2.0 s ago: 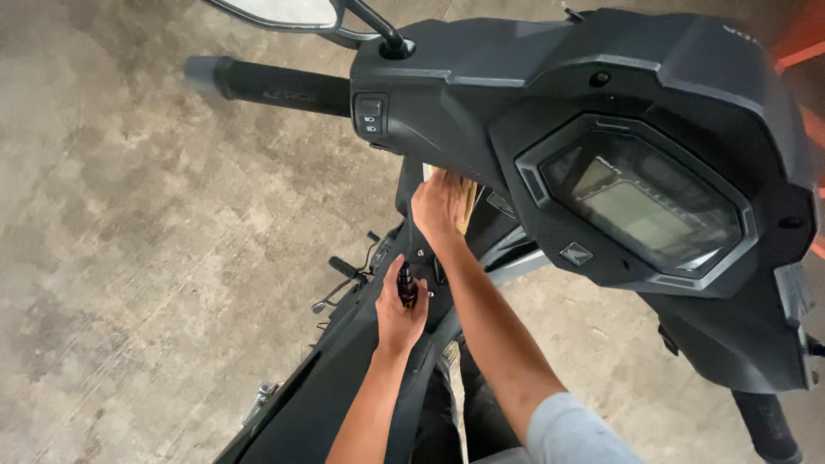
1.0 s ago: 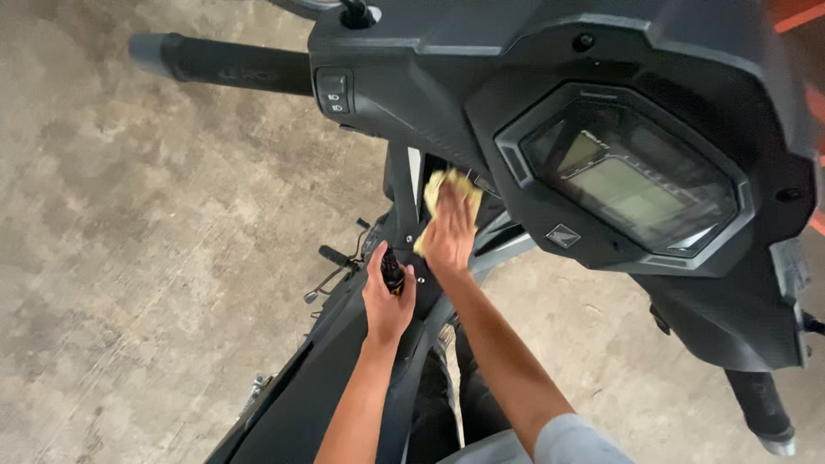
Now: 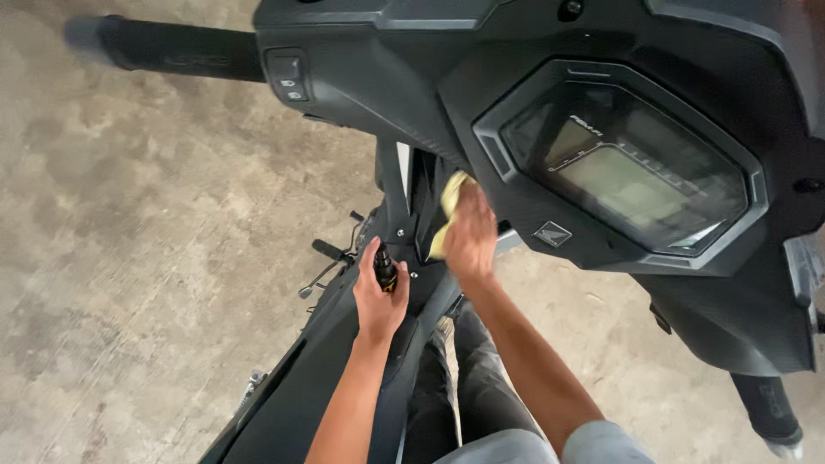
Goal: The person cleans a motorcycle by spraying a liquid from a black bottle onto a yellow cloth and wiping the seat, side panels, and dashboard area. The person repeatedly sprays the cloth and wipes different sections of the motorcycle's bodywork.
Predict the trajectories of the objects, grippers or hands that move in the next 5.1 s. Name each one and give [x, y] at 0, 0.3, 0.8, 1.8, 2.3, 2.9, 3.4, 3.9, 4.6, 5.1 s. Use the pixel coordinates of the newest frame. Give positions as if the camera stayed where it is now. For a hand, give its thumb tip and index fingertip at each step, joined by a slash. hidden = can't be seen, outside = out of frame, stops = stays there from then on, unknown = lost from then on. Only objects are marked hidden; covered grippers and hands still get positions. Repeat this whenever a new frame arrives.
black spray bottle: [384, 268] [387, 264] [385, 266] [380, 269] [371, 273] [373, 270] [374, 274] [368, 266] stops
yellow cloth: [450, 206] [449, 193] [423, 217] [401, 228] [380, 157] [426, 204] [393, 166] [396, 188] [396, 198] [404, 259]
left hand: [401, 263]/[375, 239] [402, 264]/[377, 239] [401, 261]/[374, 237] [396, 266]/[368, 242] [386, 265]/[357, 246] stops
right hand: [462, 217]/[466, 191] [463, 204]/[461, 180] [411, 242]/[423, 208] [406, 242]/[407, 223] [401, 124]/[413, 108] [445, 205]/[444, 205] [405, 130]/[421, 123] [411, 174]/[414, 169] [409, 191]/[411, 177] [401, 303]/[387, 288]

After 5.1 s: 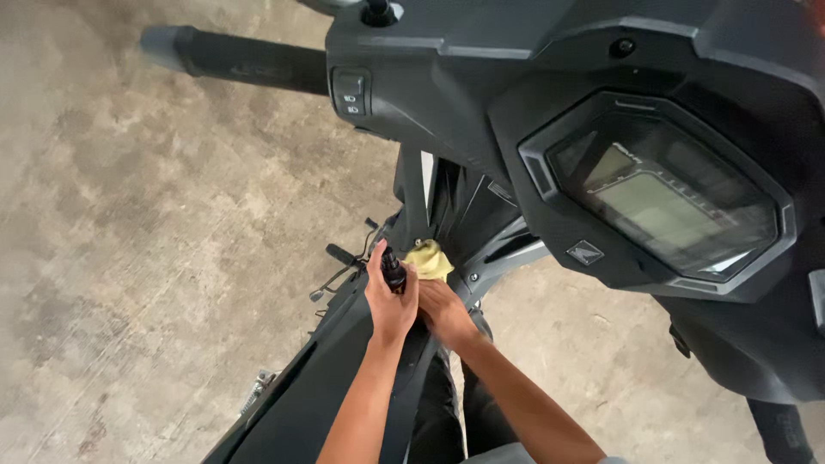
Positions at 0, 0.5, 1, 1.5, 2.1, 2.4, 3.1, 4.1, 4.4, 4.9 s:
black spray bottle: [393, 271] [397, 268] [456, 267] [468, 283] [462, 295] [491, 305] [519, 271] [508, 257] [466, 269] [457, 274]
yellow cloth: [428, 262] [530, 235] [469, 264] [558, 252] [486, 278] [519, 305] [579, 306] [554, 193] [492, 230] [552, 217]
left hand: [410, 265]/[384, 242] [413, 264]/[385, 243] [469, 271]/[457, 243] [478, 280]/[468, 257] [477, 293]/[463, 268] [501, 301]/[492, 272] [526, 266]/[510, 248] [518, 254]/[503, 231] [485, 266]/[466, 245] [472, 271]/[455, 249]
right hand: [423, 305]/[410, 290] [554, 225]/[580, 217] [455, 277]/[451, 260] [588, 229]/[590, 229] [480, 310]/[477, 287] [537, 302]/[528, 301] [601, 296]/[595, 289] [553, 194]/[552, 190] [483, 255]/[483, 231] [585, 221]/[580, 220]

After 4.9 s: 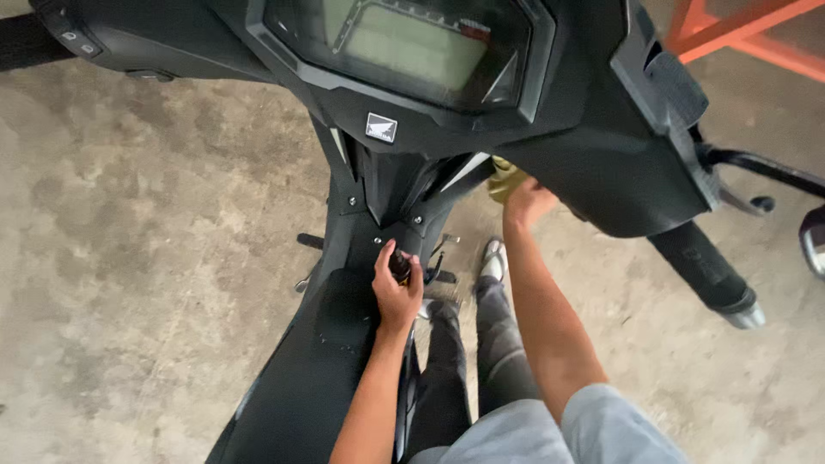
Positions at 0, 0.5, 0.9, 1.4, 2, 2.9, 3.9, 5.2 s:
black spray bottle: [400, 266] [403, 243] [421, 203] [434, 192] [433, 193] [440, 191] [431, 190] [412, 194]
yellow cloth: [504, 180] [467, 187] [487, 206] hidden hidden [457, 178] [464, 180] [445, 197]
left hand: [414, 258]/[392, 241] [420, 237]/[394, 218] [435, 198]/[418, 177] [447, 186]/[432, 167] [446, 186]/[430, 166] [451, 185]/[437, 165] [446, 181]/[431, 160] [432, 183]/[418, 179]
right hand: [538, 176]/[534, 176] [445, 203]/[456, 192] [499, 205]/[499, 195] [465, 166]/[467, 160] [474, 149]/[477, 144] [455, 175]/[456, 169] [453, 189]/[458, 178] [465, 180]/[464, 167]

